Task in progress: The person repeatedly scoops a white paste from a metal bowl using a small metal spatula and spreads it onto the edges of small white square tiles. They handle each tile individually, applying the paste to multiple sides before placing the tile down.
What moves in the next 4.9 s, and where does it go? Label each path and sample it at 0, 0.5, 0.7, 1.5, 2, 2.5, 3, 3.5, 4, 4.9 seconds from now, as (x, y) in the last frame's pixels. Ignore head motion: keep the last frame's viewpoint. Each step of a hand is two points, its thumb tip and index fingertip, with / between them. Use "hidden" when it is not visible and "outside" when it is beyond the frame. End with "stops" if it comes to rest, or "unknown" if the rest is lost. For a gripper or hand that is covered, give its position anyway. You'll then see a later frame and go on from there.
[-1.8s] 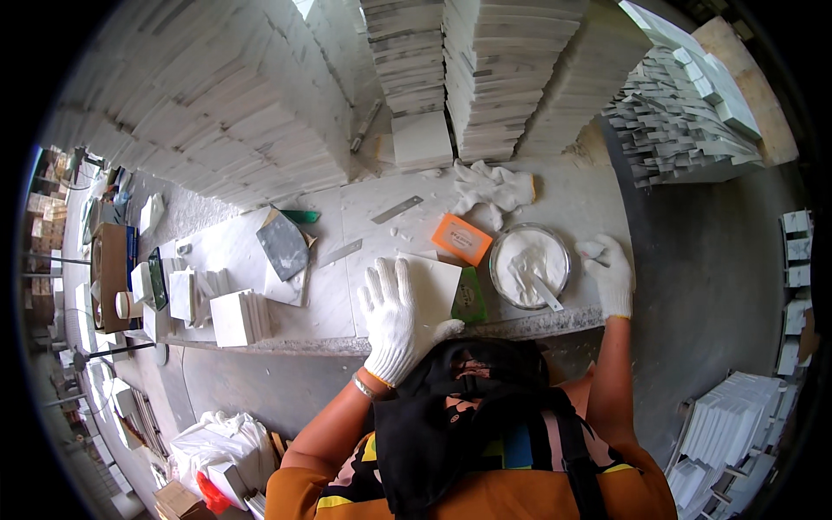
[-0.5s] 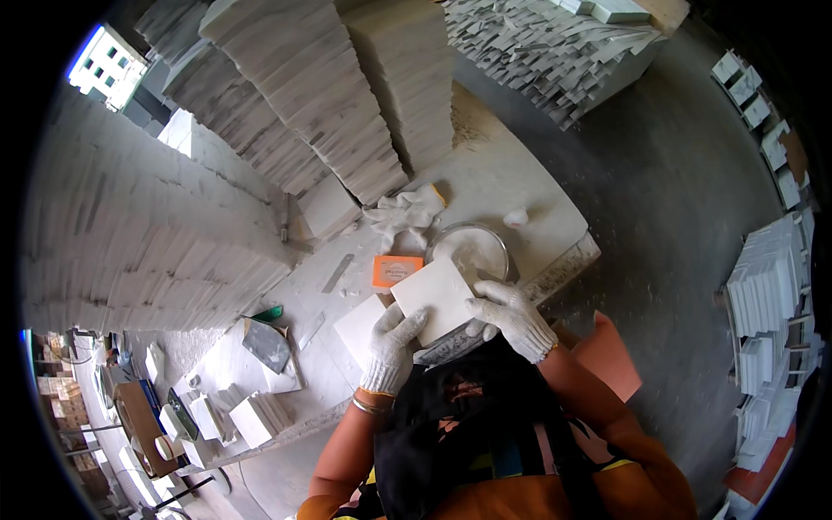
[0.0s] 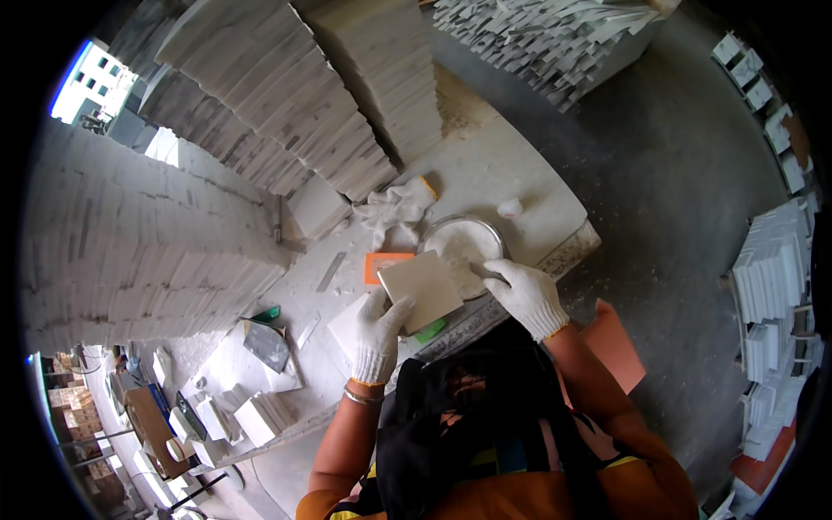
white square tile: (420, 291) (424, 282) (425, 277) (377, 326) stops
metal spatula blade: (486, 272) (473, 270) (470, 264) (422, 295) (394, 290) (408, 297) (398, 284) (396, 285) (393, 288) (395, 303)
left hand: (407, 300)/(408, 300) (417, 288)/(414, 287) (420, 288)/(413, 287) (363, 340)/(351, 322) (400, 351)/(348, 309) (404, 349)/(349, 310) stops
right hand: (487, 281)/(492, 266) (487, 275)/(480, 261) (486, 274)/(481, 258) (435, 306)/(423, 291) (400, 300)/(387, 288) (417, 308)/(401, 296) (405, 297)/(389, 287) (405, 301)/(391, 289) (401, 302)/(388, 293) (405, 315)/(390, 305)

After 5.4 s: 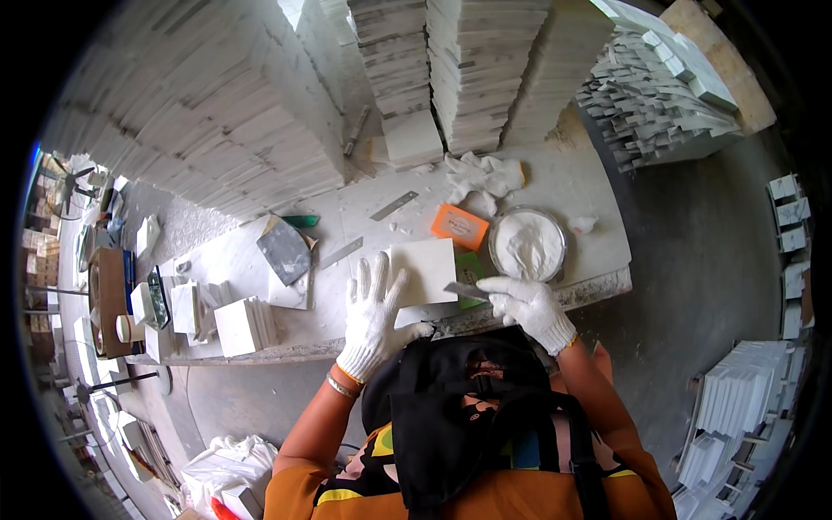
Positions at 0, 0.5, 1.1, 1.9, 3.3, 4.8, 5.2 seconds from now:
metal spatula blade: (469, 291) (446, 272) (465, 284) (403, 289) (448, 284) (512, 276) (541, 299)
yellow-stained metal blade: hidden hidden hidden hidden (566, 259) (609, 267) (565, 286)
left hand: (425, 331)/(402, 269) (465, 291)/(438, 249) (480, 313)/(488, 310) (405, 312)/(410, 310) (443, 306)/(449, 307) (503, 298)/(503, 301) (532, 313)/(523, 318)
right hand: (494, 300)/(480, 286) (479, 305)/(472, 265) (488, 319)/(490, 274) (572, 282)/(585, 268) (577, 270)/(587, 272) (613, 283)/(609, 274) (568, 304)/(572, 283)

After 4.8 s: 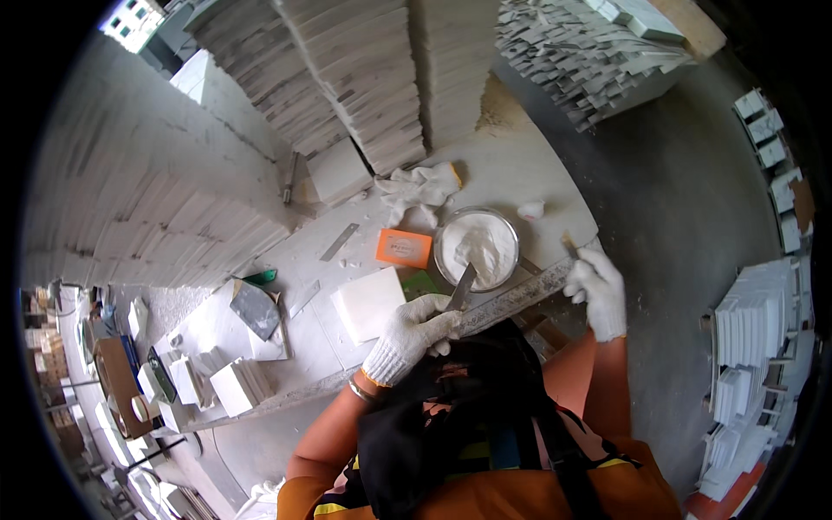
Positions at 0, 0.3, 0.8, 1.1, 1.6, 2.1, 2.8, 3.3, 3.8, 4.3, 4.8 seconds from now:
metal spatula blade: (462, 289) (498, 304) (523, 315) (529, 315) (527, 315) (528, 314) (512, 308) (513, 311) (523, 303) (511, 304) (504, 304)
yellow-stained metal blade: (571, 247) (521, 284) (510, 319) (509, 318) (561, 287) (552, 301) (509, 308) (532, 285) (574, 271) (530, 284) (512, 295)
left hand: (456, 314)/(459, 314) (490, 321)/(485, 326) (510, 335)/(507, 337) (512, 338)/(509, 342) (508, 334)/(506, 334) (510, 333)/(510, 326) (506, 327)/(505, 329) (498, 323)/(500, 328) (496, 321)/(498, 325) (503, 324)/(507, 322) (498, 318)/(504, 317)
right hand: (579, 264)/(574, 254) (529, 302)/(528, 279) (520, 337)/(523, 318) (524, 337)/(527, 316) (561, 305)/(568, 281) (553, 312)/(545, 302) (525, 324)/(526, 303) (532, 307)/(536, 287) (572, 295)/(577, 269) (535, 305)/(533, 277) (521, 316)/(522, 295)

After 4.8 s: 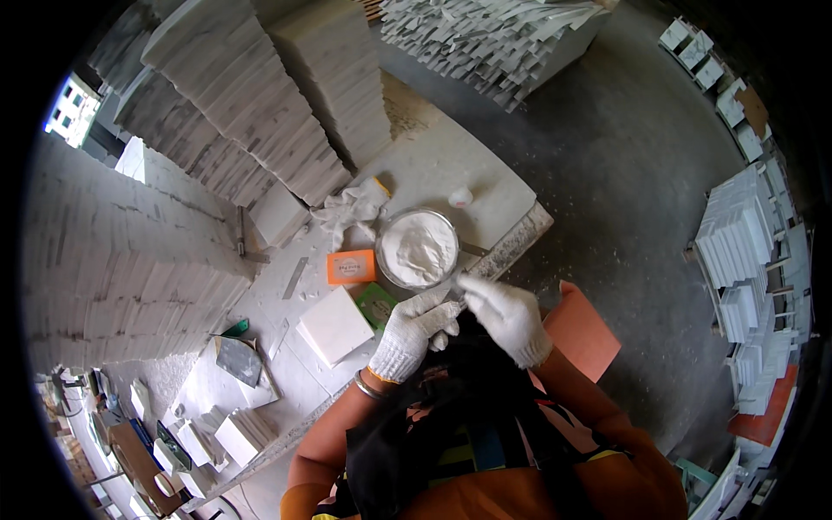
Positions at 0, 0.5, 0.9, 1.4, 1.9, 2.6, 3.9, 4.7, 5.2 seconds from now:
metal spatula blade: (454, 291) (460, 286) (465, 294) (465, 295) (469, 297) (470, 299) (452, 293) (457, 276) (449, 278)
yellow-stained metal blade: (456, 279) (463, 270) (467, 262) (472, 267) (477, 272) (482, 273) (463, 260) (518, 182) (491, 194)
left hand: (452, 306)/(459, 304) (453, 309)/(459, 309) (457, 311)/(462, 311) (460, 311)/(466, 306) (461, 316)/(463, 298) (448, 310)/(465, 305) (444, 309)/(455, 301) (438, 304)/(448, 300) (429, 303)/(444, 310)
right hand: (473, 297)/(466, 277) (469, 302)/(463, 283) (481, 282)/(474, 262) (481, 293)/(482, 283) (490, 287)/(480, 270) (498, 284)/(489, 274) (473, 283)/(467, 260) (519, 196)/(519, 178) (456, 281)/(440, 268)

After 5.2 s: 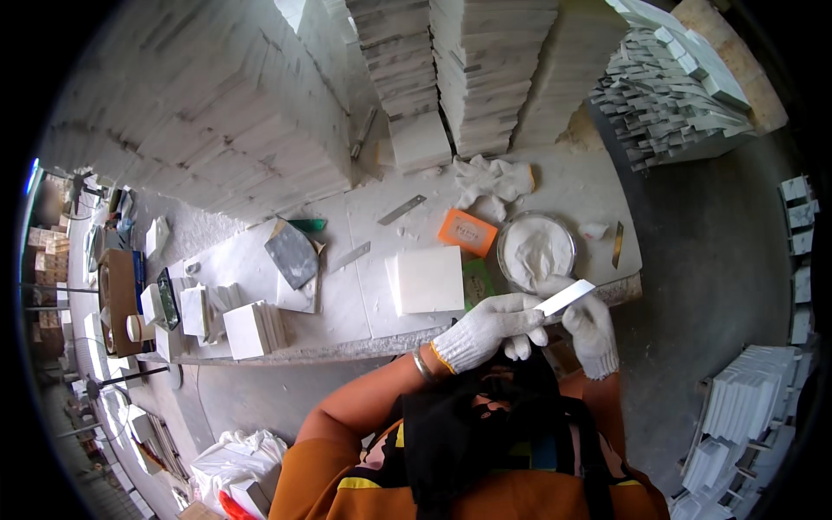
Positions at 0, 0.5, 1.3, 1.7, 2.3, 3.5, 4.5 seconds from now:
white square tile: (430, 279) (430, 279) (430, 279) (430, 279) (430, 279) (465, 255) (472, 236)
metal spatula blade: (563, 299) (552, 279) (512, 255) (470, 257) (472, 249) (551, 210) (547, 236)
left hand: (535, 310)/(540, 322) (494, 320)/(496, 270) (414, 330)/(373, 293) (405, 333)/(373, 302) (395, 288)/(381, 269) (452, 272)/(450, 251) (462, 254)/(463, 238)
right hand: (570, 306)/(554, 283) (570, 288)/(551, 289) (515, 269)/(502, 263) (460, 273)/(462, 256) (468, 271)/(462, 255) (531, 226)/(546, 185) (536, 251)/(535, 225)

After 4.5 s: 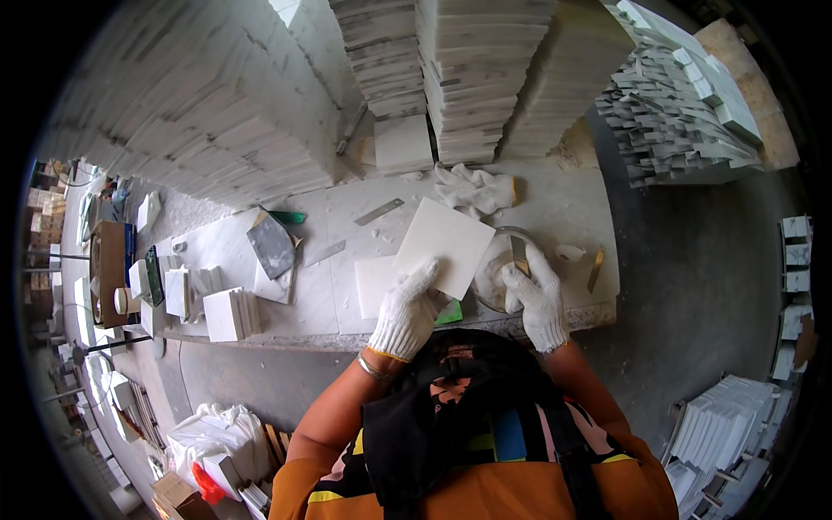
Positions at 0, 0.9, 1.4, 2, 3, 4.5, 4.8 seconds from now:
white square tile: (443, 248) (452, 281) (446, 274) (444, 273) (443, 272) (386, 290) (386, 296)
metal spatula blade: (520, 256) (522, 276) (536, 274) (533, 262) (521, 280) (508, 289) (508, 289)
green rectangular block: (449, 311) (449, 311) (449, 311) (449, 311) (449, 311) (435, 292) (441, 294)
left hand: (429, 266)/(435, 248) (438, 290)/(443, 267) (433, 285)/(436, 262) (433, 282)/(435, 264) (432, 283)/(437, 260) (377, 293)/(385, 290) (377, 294)/(387, 281)
right hand: (505, 270)/(510, 242) (505, 298)/(501, 266) (534, 287)/(525, 274) (531, 283)/(530, 260) (523, 286)/(520, 277) (447, 309)/(439, 273) (460, 309)/(450, 259)

